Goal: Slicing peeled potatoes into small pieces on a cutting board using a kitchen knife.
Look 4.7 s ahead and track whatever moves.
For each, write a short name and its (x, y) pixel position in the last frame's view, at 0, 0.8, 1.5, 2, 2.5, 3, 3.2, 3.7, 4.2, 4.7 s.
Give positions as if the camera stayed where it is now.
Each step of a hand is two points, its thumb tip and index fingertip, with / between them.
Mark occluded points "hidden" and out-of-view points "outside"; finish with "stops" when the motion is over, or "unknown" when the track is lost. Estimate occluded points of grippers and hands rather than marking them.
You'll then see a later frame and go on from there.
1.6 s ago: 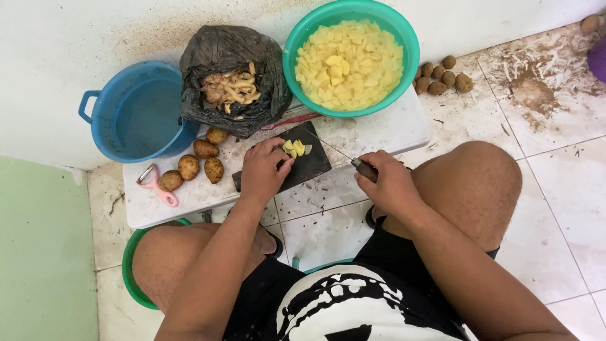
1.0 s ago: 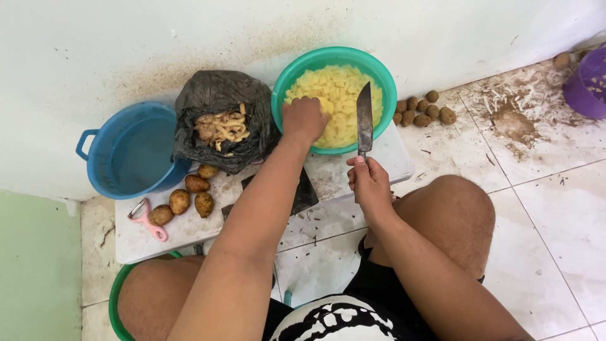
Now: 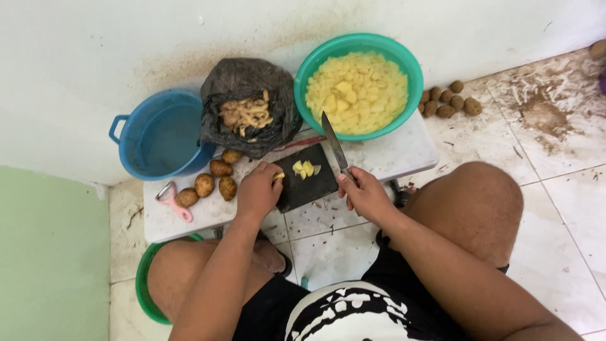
kitchen knife with wooden handle: (339, 157) (311, 197) (335, 172) (313, 185) (383, 148) (352, 160) (325, 179) (303, 205) stops
peeled potato chunk: (278, 176) (286, 177) (287, 181) (287, 179) (286, 182) stops
left hand: (278, 180)/(280, 173) (287, 181)/(285, 172) (288, 184)/(285, 176) (289, 183)/(286, 174) (334, 100)/(340, 88) (317, 108)/(314, 114) (288, 166)/(284, 161) (287, 187)/(283, 180) stops
right hand: (341, 175)/(339, 185) (320, 205)/(313, 225) (345, 171)/(328, 189) (321, 193)/(313, 213) (386, 156)/(361, 169) (354, 166)/(341, 181) (323, 185)/(318, 200) (308, 209)/(306, 231) stops

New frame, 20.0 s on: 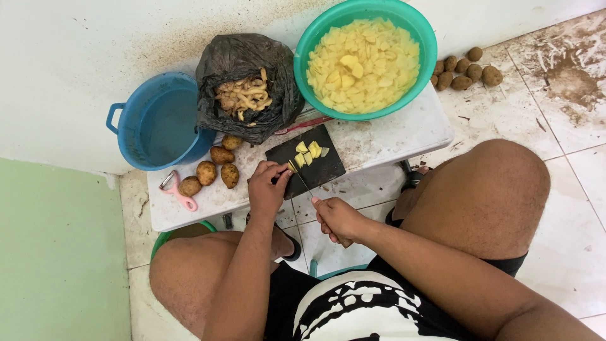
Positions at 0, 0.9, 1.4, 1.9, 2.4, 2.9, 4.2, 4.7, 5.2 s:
left hand: (289, 168)/(285, 164) (289, 170)/(285, 165) (287, 167)/(285, 163) (288, 169)/(283, 165) (288, 171)/(283, 167) (298, 172)/(296, 158) (287, 174)/(285, 165) stops
right hand: (317, 199)/(320, 223) (316, 199)/(318, 222) (318, 196)/(319, 220) (316, 197)/(319, 222) (328, 207)/(330, 229) (323, 195)/(331, 202) (319, 201)/(318, 224) (317, 206)/(316, 226) (315, 201)/(316, 224)

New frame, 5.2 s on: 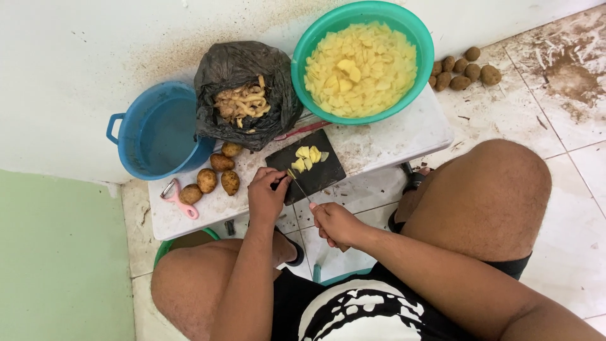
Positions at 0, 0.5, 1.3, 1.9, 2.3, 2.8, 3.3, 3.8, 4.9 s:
kitchen knife with wooden handle: (308, 199) (310, 199) (313, 203) (316, 201) (313, 202) (313, 201) (314, 199) (314, 202) (323, 204)
right hand: (316, 205)/(318, 228) (319, 206)/(319, 229) (323, 209)/(324, 231) (327, 207)/(328, 230) (325, 209)/(326, 233) (324, 209)/(327, 231) (324, 206)/(328, 228) (325, 209)/(327, 231) (330, 203)/(335, 224)

